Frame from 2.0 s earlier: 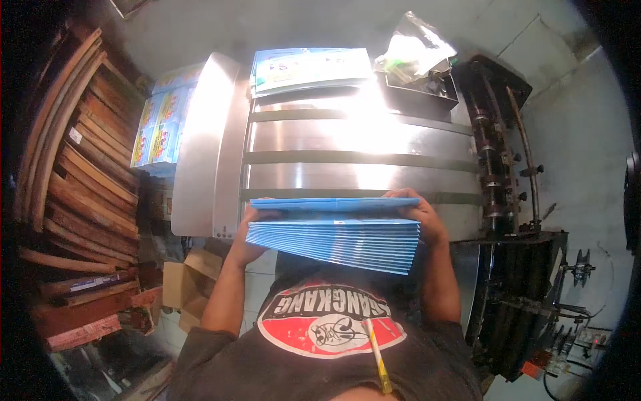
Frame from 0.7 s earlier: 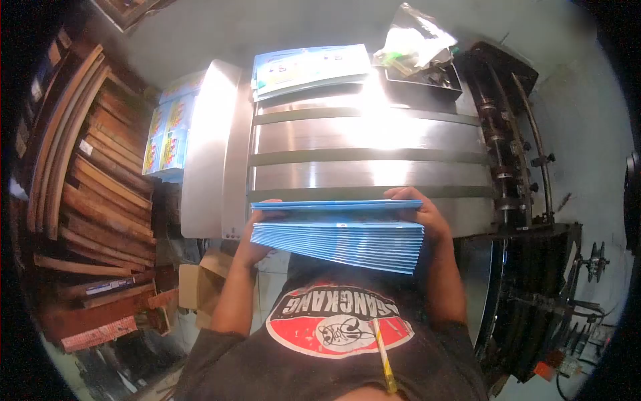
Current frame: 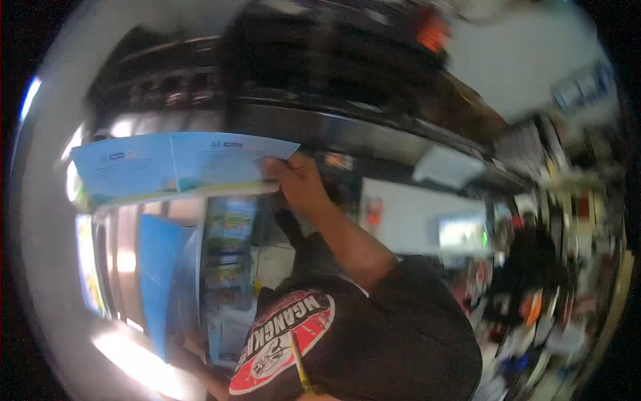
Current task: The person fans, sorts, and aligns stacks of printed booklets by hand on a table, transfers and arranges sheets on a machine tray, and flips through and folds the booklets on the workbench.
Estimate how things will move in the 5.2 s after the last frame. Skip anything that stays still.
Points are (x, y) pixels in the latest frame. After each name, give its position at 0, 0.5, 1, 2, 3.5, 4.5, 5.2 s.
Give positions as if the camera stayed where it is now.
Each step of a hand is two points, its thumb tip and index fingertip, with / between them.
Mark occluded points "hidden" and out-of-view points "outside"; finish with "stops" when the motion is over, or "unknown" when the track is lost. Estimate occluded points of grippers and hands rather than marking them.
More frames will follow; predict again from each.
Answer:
thick stack of blue booklets: (160, 281) (234, 246) (425, 179) (392, 194) (396, 221) (472, 227) (462, 216)
smaller stack of blue booklets: hidden (462, 228) (462, 228) (462, 228) (449, 230) (478, 236) (475, 227)
blue illustrated booklet: (180, 168) (442, 251) (446, 235) (430, 201) stops
blue illustrated booklet: (178, 164) (445, 249) (446, 233) (428, 198) stops
left hand: (176, 316)/(164, 312) (195, 310)/(174, 302) (407, 209)/(393, 196) (378, 211)/(353, 198) (363, 238)/(352, 232) (457, 251)/(450, 239) (450, 246)/(442, 236)
right hand: (267, 165)/(260, 159) (461, 293)/(462, 284) (477, 246)/(475, 241) (456, 214)/(460, 204) (468, 226)/(464, 210) (475, 238)/(477, 234) (473, 229)/(472, 225)

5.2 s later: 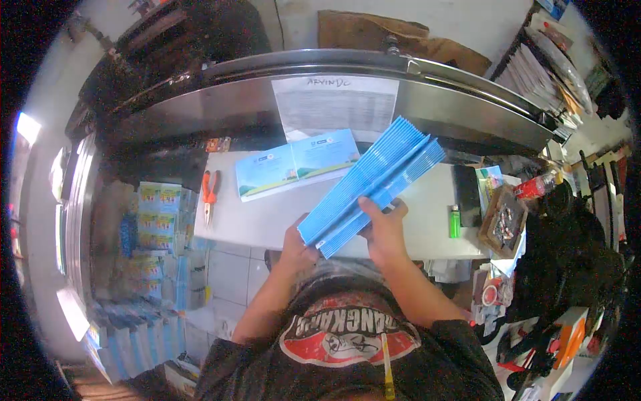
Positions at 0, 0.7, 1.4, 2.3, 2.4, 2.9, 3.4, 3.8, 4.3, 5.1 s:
thick stack of blue booklets: (359, 180) (368, 178) (336, 202) (341, 208) (340, 212) (340, 216) (339, 219) (335, 213) (340, 216) (339, 220)
smaller stack of blue booklets: (383, 197) (381, 193) (342, 232) (344, 232) hidden hidden hidden hidden hidden hidden
left hand: (329, 241)/(320, 223) (335, 241)/(317, 209) (278, 243)/(279, 212) (283, 229)/(261, 197) (282, 226)/(261, 196) (274, 228)/(257, 203) (252, 222)/(257, 209) (288, 243)/(262, 204) (287, 243)/(276, 223) (288, 241)/(283, 227)
right hand: (362, 199)/(385, 196) (361, 200)/(380, 197) (396, 236)/(416, 177) (422, 234)/(421, 179) (418, 265)/(422, 187) (397, 243)/(418, 201) (395, 244)/(415, 209) (396, 234)/(412, 206) stops

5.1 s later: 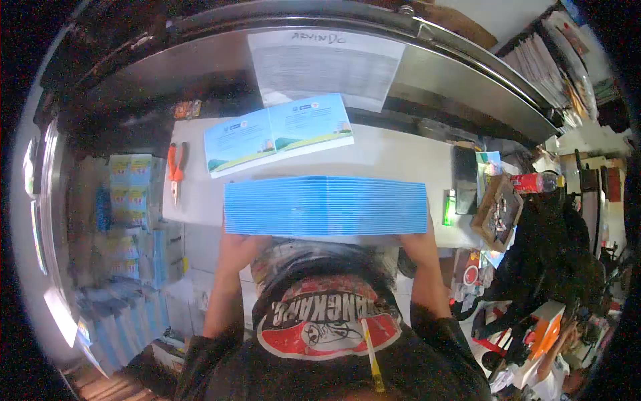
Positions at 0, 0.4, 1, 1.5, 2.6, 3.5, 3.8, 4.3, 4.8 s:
thick stack of blue booklets: (325, 207) (325, 208) (325, 208) (327, 203) (366, 197) stops
blue illustrated booklet: (275, 136) (275, 136) (275, 136) (275, 136) (282, 133) (258, 185) (334, 218) (333, 222) (333, 217)
blue illustrated booklet: (274, 132) (274, 132) (274, 132) (274, 132) (282, 129) (259, 183) (335, 185) (330, 184) (332, 179)
left hand: (265, 227)/(259, 210) (259, 225)/(259, 212) (261, 227)/(260, 213) (266, 225)/(250, 196) (279, 133)/(271, 107) (280, 224)/(294, 167) (206, 209)/(214, 195) (226, 226)/(225, 211) (219, 202)/(222, 189)
right hand: (389, 221)/(410, 189) (387, 224)/(405, 197) (388, 222)/(401, 195) (391, 219)/(402, 199) (420, 209)/(458, 186) (368, 281)/(360, 251) (364, 267)/(366, 239) (358, 259)/(361, 222) (359, 257)/(356, 222)

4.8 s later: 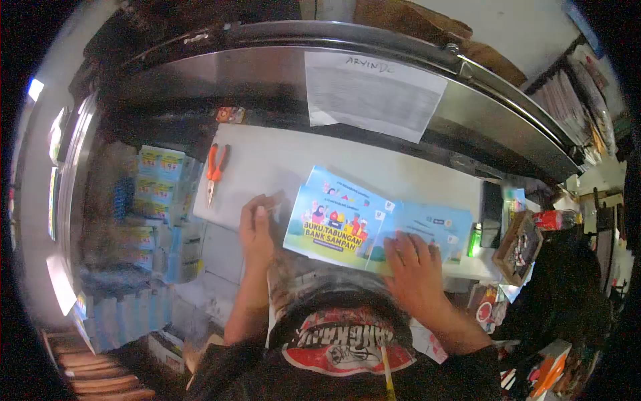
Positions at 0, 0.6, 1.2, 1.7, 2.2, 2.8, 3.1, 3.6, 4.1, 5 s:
blue illustrated booklet: (369, 238) (374, 242) (374, 233) outside (354, 51) stops
blue illustrated booklet: (373, 200) (381, 205) (375, 197) (369, 224) (369, 228) (386, 248) (387, 231) (513, 105) (407, 57) (407, 57)
left hand: (260, 207)/(263, 196) (267, 197)/(272, 193) (264, 201)/(274, 192) (297, 231)/(274, 185) (296, 226)/(286, 195) (279, 210)/(279, 191) (276, 208)/(276, 191) (279, 206)/(276, 191) (283, 210)/(279, 192) (146, 98)/(156, 100)
right hand: (389, 278)/(391, 244) (397, 269)/(395, 245) (412, 263)/(401, 234) outside (389, 148)/(391, 121) (384, 280)/(388, 251) (415, 263)/(397, 242) (525, 135)/(522, 113) (411, 231)/(411, 204) (391, 291)/(404, 278)

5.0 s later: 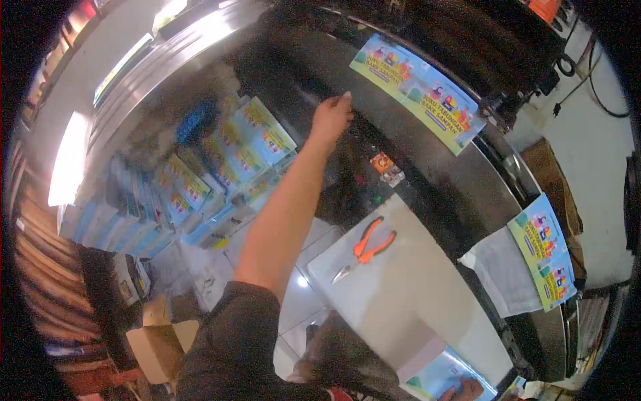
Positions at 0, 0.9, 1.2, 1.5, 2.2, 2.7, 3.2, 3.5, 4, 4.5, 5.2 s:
blue illustrated booklet: (413, 90) (406, 92) (406, 112) (341, 83) (534, 272) (559, 313) (532, 233) stops
blue illustrated booklet: (543, 251) (543, 251) (543, 251) (543, 251) (543, 251) (543, 251) (543, 251) (543, 251) (543, 251) (409, 92) (370, 106)
left hand: (352, 95)/(350, 102) (361, 87)/(357, 89) (369, 130)/(358, 121) (295, 100)/(297, 94) (512, 388)/(547, 363) (430, 315)/(436, 301) (404, 292)/(404, 281) (414, 306)/(416, 291) (412, 311)/(416, 296) (390, 92)/(379, 97) (332, 96)/(333, 101)
right hand: (454, 384)/(462, 378) (452, 384)/(460, 377) (452, 378)/(462, 371) (455, 368)/(465, 362) (524, 343)/(540, 326) (547, 333)/(559, 318) (463, 359)/(475, 345) (458, 361)/(471, 349) (458, 357)/(472, 346) (457, 356)/(470, 346) (458, 362)/(473, 348)

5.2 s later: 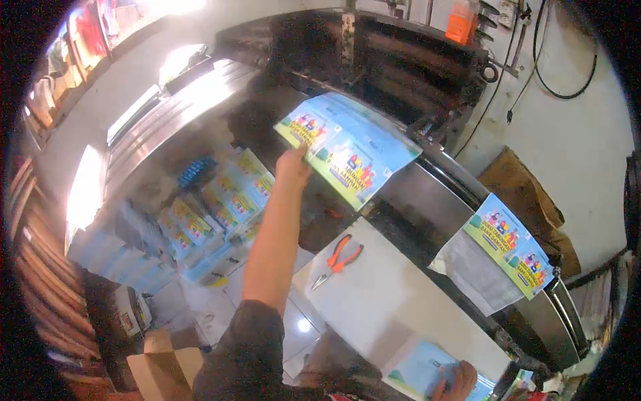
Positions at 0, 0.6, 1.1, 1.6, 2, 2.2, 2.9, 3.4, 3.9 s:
blue illustrated booklet: (511, 246) (511, 246) (511, 246) (511, 246) (511, 246) (511, 246) (376, 133) (350, 126) (317, 207)
blue illustrated booklet: (340, 148) (385, 208) (530, 305) (549, 303) (512, 251) stops
left hand: (303, 142)/(305, 147) (387, 209)/(394, 196) (517, 310)/(537, 284) (369, 295)/(373, 279) (346, 290)/(349, 276) (337, 293)/(335, 279) (343, 135)/(345, 141) (320, 118)/(320, 119) (269, 215)/(272, 189)
right hand: (442, 381)/(456, 366) (473, 390)/(497, 369) (577, 330)/(576, 329) (583, 302)/(590, 308) (529, 321)/(543, 304) (459, 377)/(477, 351) (431, 382)/(457, 364) (429, 381)/(457, 364) (439, 381)/(478, 365)

